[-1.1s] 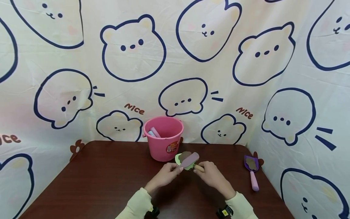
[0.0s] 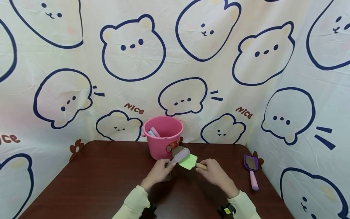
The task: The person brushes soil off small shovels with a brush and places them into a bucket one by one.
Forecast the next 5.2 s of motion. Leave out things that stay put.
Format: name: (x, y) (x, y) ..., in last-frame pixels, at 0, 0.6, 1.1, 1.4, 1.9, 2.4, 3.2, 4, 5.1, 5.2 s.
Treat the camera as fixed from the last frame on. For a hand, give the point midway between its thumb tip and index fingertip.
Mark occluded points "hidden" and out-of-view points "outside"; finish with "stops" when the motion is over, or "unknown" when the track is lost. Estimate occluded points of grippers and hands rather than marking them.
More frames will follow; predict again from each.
pink brush: (180, 156) (177, 155) (176, 154) (178, 153) (187, 158) (191, 161) (182, 157) (176, 155) (191, 161) (191, 161)
flat brown soil clump: (177, 150) (177, 156) (176, 162) (176, 165) stops
left hand: (171, 167) (167, 165) (167, 164) (168, 164) (177, 169) (180, 172) (173, 169) (166, 166) (180, 172) (180, 172)

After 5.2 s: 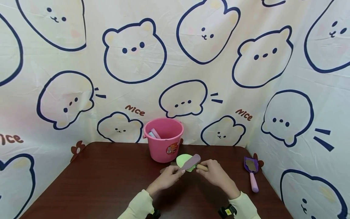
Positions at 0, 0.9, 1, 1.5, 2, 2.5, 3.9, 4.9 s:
pink brush: (191, 162) (179, 158) (178, 157) (176, 156) (177, 154) (181, 155) (184, 158) (180, 155)
green shovel with wooden handle: (186, 160) (192, 163) (192, 163) (193, 162) (194, 163) (193, 166) (193, 161) (193, 160)
left hand: (180, 173) (169, 170) (168, 169) (166, 167) (167, 166) (170, 167) (175, 169) (170, 168)
right hand: (193, 171) (195, 170) (195, 170) (196, 169) (198, 169) (198, 169) (196, 164) (197, 164)

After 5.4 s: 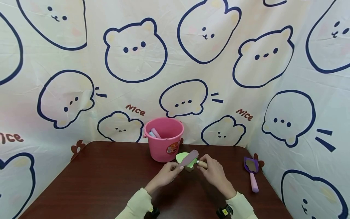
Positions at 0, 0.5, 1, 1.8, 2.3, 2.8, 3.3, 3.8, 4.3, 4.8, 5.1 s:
pink brush: (189, 158) (188, 158) (181, 157) (179, 156) (188, 159) (184, 158) (177, 156) (173, 155) (172, 156) (172, 158) (174, 159)
green shovel with wooden handle: (192, 163) (191, 163) (192, 160) (192, 160) (191, 164) (191, 162) (193, 159) (194, 159) (195, 152) (187, 130) (180, 125)
left hand: (178, 170) (178, 170) (173, 168) (169, 168) (178, 171) (174, 170) (167, 168) (162, 166) stops
right hand: (195, 165) (194, 165) (195, 165) (195, 165) (194, 167) (194, 166) (197, 164) (197, 163) (199, 156) (189, 135) (183, 128)

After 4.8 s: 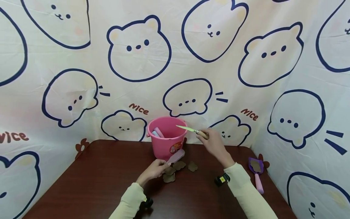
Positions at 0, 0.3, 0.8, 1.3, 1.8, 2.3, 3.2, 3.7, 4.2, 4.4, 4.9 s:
green shovel with wooden handle: (191, 130) (184, 124) (176, 128) (174, 136) hidden hidden hidden hidden hidden hidden hidden
purple shovel with pink handle: (256, 172) (256, 172) (256, 172) (256, 172) (256, 172) (256, 172) (256, 172) (257, 168) (256, 170) (255, 168) (249, 161)
flat brown soil clump: (255, 165) (255, 165) (255, 165) (255, 165) (255, 165) (255, 165) (255, 165) (255, 165) (254, 165) (252, 164) (246, 157)
right hand: (193, 135) (187, 128) (177, 128) (172, 131) (173, 131) (173, 128) (224, 154) (255, 176) (254, 182) (255, 177) (252, 168)

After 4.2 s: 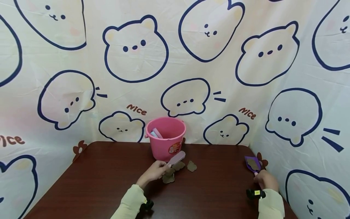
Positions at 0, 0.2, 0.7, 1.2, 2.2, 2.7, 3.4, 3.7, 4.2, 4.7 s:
pink brush: (177, 158) (176, 158) (176, 158) (176, 158) (184, 159) (190, 162) (186, 161) (182, 159) (177, 157) (183, 157)
purple shovel with pink handle: (254, 168) (254, 167) (247, 160) (234, 156) (198, 163) (193, 167) (195, 166) (198, 165) (200, 165) (196, 165)
flat brown soil clump: (252, 164) (250, 163) (244, 156) (230, 152) (195, 160) (184, 159) (180, 158) (184, 163) (182, 160) hidden
left hand: (165, 169) (165, 169) (166, 168) (165, 168) (175, 170) (179, 173) (175, 172) (172, 170) (168, 168) (174, 169)
right hand: (253, 180) (254, 176) (250, 167) (238, 165) (204, 168) (198, 171) (202, 170) (205, 170) (208, 170) (202, 170)

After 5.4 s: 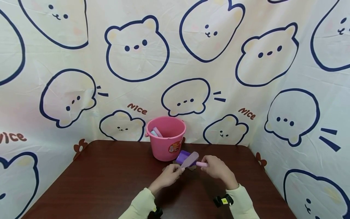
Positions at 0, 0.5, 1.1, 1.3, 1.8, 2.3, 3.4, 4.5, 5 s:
pink brush: (189, 160) (187, 159) (178, 155) (177, 154) (185, 155) (190, 159) (180, 154) (178, 150) (180, 150)
purple shovel with pink handle: (193, 163) (194, 163) (195, 161) (195, 161) (194, 163) (193, 163) (195, 160) (198, 156) (196, 157)
left hand: (180, 172) (176, 170) (169, 167) (168, 166) (175, 167) (179, 171) (170, 166) (168, 163) (171, 163)
right hand: (198, 168) (199, 168) (201, 167) (202, 167) (199, 168) (197, 167) (202, 166) (203, 162) (199, 164)

